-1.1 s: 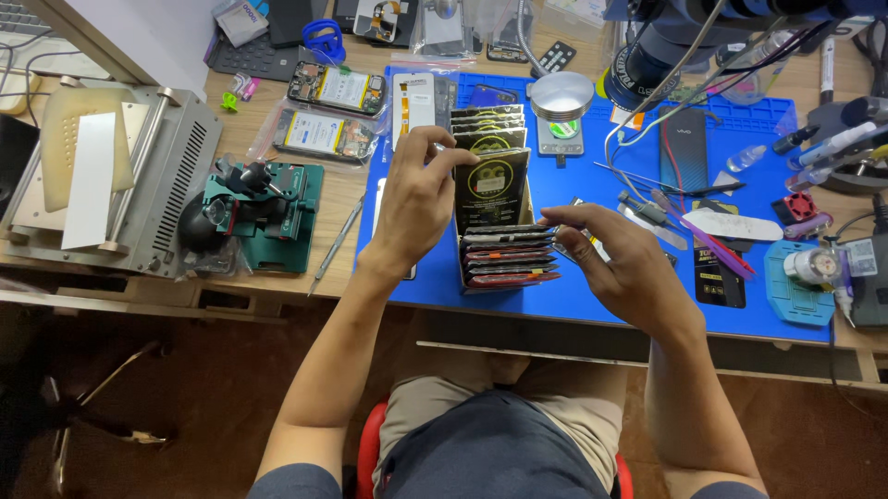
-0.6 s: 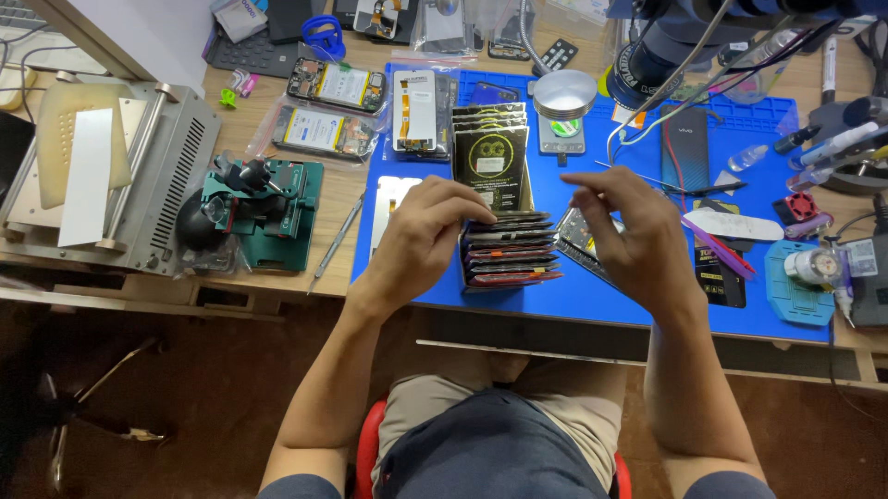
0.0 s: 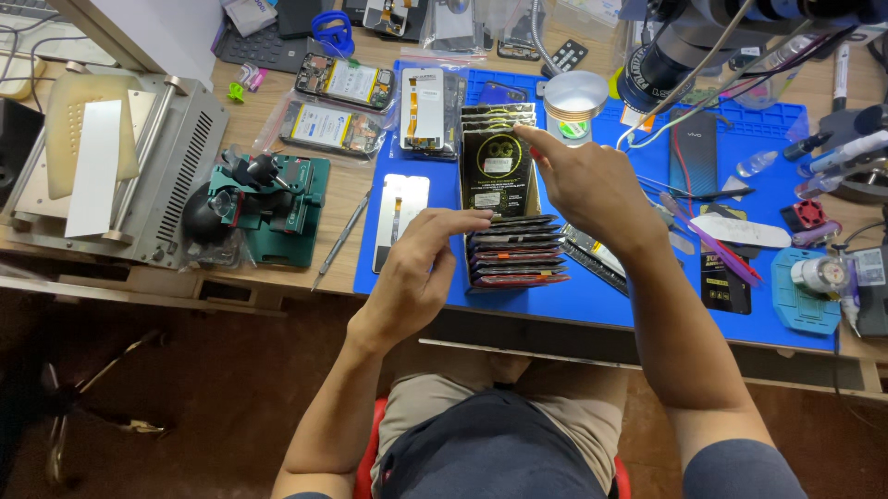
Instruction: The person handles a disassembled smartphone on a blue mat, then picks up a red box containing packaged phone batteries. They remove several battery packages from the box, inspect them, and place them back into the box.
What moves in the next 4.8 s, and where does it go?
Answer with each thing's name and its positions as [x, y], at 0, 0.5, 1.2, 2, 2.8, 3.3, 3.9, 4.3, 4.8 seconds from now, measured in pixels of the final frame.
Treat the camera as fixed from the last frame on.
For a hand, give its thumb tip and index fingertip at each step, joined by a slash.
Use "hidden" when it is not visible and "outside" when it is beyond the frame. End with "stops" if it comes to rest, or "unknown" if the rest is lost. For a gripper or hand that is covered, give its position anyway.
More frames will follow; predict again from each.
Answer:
black and gold OG package: [498, 175] [510, 209] hidden hidden hidden hidden hidden hidden hidden
black and gold OG package: hidden [498, 166] [513, 205] hidden hidden hidden hidden hidden hidden
black and gold OG package: hidden hidden [498, 157] [512, 209] hidden hidden hidden hidden hidden
black and gold OG screen sleeve: hidden hidden hidden [498, 159] [502, 185] [499, 178] [477, 141] [479, 157] [434, 145]
copper-backed replacement phone screen: hidden hidden hidden hidden hidden hidden [567, 150] [580, 137] [596, 137]
left hand: [441, 241]/[494, 220] [427, 152]/[468, 126] [455, 204]/[499, 206] [445, 148]/[477, 115] [472, 191]/[498, 182] [476, 191]/[484, 132] [501, 158]/[482, 157] [507, 202]/[510, 109] [468, 188]/[473, 80]
right hand: [539, 156]/[517, 127] [549, 223]/[536, 211] [560, 182]/[540, 149] [558, 202]/[536, 172] [514, 175]/[512, 171] [511, 183]/[518, 169] [574, 205]/[570, 120] [639, 156]/[612, 129] [681, 166]/[662, 133]

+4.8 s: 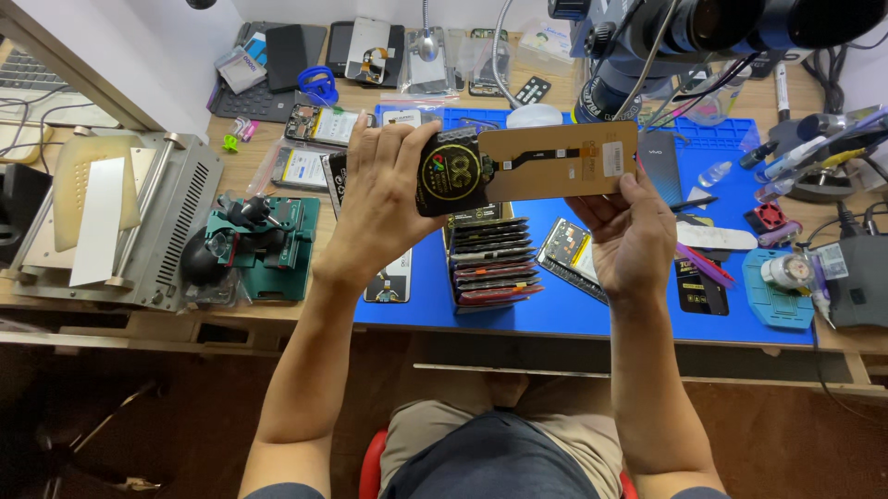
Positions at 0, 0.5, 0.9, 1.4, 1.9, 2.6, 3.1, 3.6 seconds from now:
black and gold OG screen sleeve: [409, 177] [411, 170] [409, 171] [429, 164] [488, 122] [566, 183] [547, 167] [401, 217]
copper-backed replacement phone screen: [555, 161] [563, 156] [561, 156] [538, 142] hidden hidden hidden hidden
silver-backed phone screen with flex cable: [391, 274] [391, 274] [391, 274] [391, 274] [391, 274] [390, 247] [360, 212] hidden
left hand: [444, 214]/[438, 120] [464, 191]/[438, 113] [461, 191]/[435, 111] [477, 190]/[459, 98] [453, 174]/[378, 92] [408, 275]/[360, 240] [361, 204]/[360, 186] [349, 200]/[425, 185]
right hand: [631, 180]/[613, 153] [627, 178]/[610, 153] [623, 176]/[605, 148] [576, 159]/[559, 136] [533, 133]/[552, 122] [616, 200]/[608, 197] [615, 171]/[611, 154] [411, 161]/[400, 122]

